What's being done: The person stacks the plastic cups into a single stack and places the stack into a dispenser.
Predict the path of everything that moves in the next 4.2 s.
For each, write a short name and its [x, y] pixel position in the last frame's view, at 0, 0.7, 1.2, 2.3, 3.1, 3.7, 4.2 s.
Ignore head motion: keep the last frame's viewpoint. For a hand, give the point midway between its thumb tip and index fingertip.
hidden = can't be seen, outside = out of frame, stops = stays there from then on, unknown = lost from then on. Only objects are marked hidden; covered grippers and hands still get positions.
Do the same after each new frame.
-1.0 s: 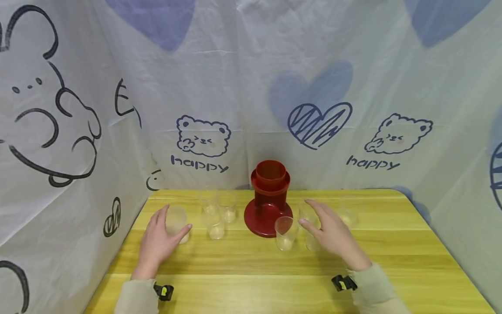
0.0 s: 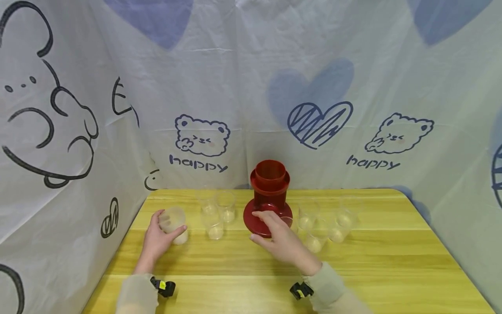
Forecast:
stack of clear plastic cups: [176, 225] [181, 230] [193, 240] [222, 248] [250, 256] [257, 258] [257, 259]
left hand: [177, 214] [182, 221] [196, 230] [221, 239] [249, 248] [256, 250] [256, 250]
right hand: [249, 221] [236, 225] [231, 231] [233, 236] [259, 247] [267, 250] [279, 245]

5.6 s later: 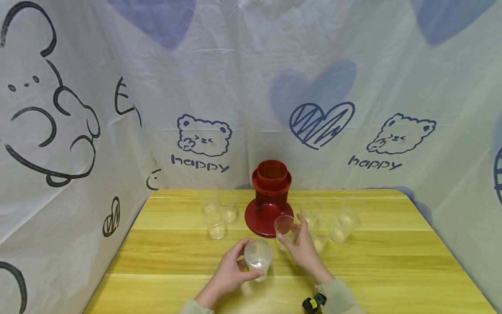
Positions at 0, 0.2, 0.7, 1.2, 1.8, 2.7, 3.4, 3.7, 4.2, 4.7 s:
clear plastic cup: [285, 232] [285, 232] [285, 232] [285, 232] [285, 231] [274, 222] [262, 235] [261, 239] [260, 245] [260, 251]
right hand: [285, 219] [282, 220] [282, 221] [282, 222] [283, 220] [273, 212] [263, 225] [261, 229] [261, 235] [259, 241]

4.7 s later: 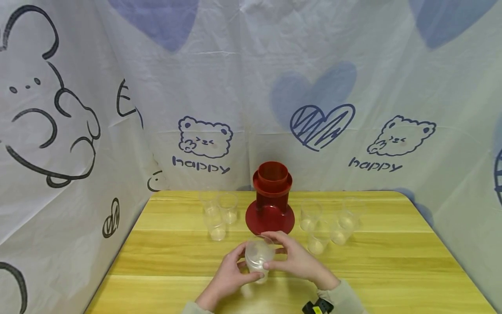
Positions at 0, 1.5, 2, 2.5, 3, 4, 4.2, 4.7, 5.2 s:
right hand: [260, 243] [261, 246] [263, 245] [265, 244] [277, 233] [314, 219] stops

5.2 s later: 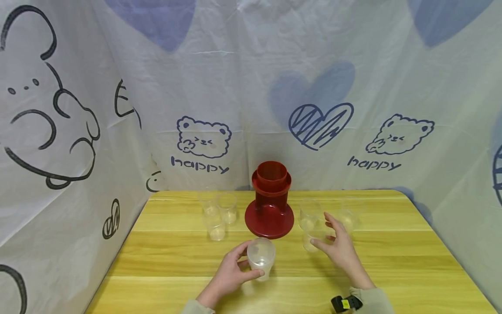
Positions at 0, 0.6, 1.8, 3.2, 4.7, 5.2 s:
clear plastic cup: [313, 239] [312, 239] [308, 240] [280, 224] [262, 242] [264, 247]
right hand: [313, 221] [312, 222] [308, 225] [283, 214] [265, 231] [266, 238]

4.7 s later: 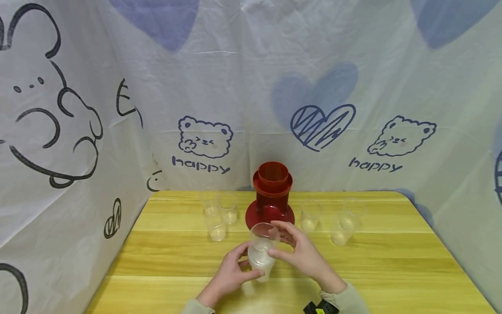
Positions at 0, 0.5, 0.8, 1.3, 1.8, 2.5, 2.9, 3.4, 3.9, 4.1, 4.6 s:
right hand: [266, 232] [267, 238] [268, 239] [269, 240] [270, 241] [273, 238] [288, 222] [301, 206] unknown

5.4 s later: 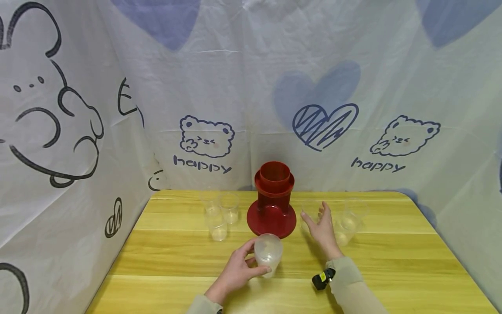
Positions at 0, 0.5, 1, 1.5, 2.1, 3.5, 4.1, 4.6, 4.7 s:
clear plastic cup: [311, 216] [311, 217] [309, 219] [305, 217] [299, 216] [274, 233] [273, 239] [270, 242] [270, 243]
right hand: [309, 203] [307, 205] [305, 205] [301, 205] [295, 205] [272, 223] [269, 229] [268, 232] [267, 233]

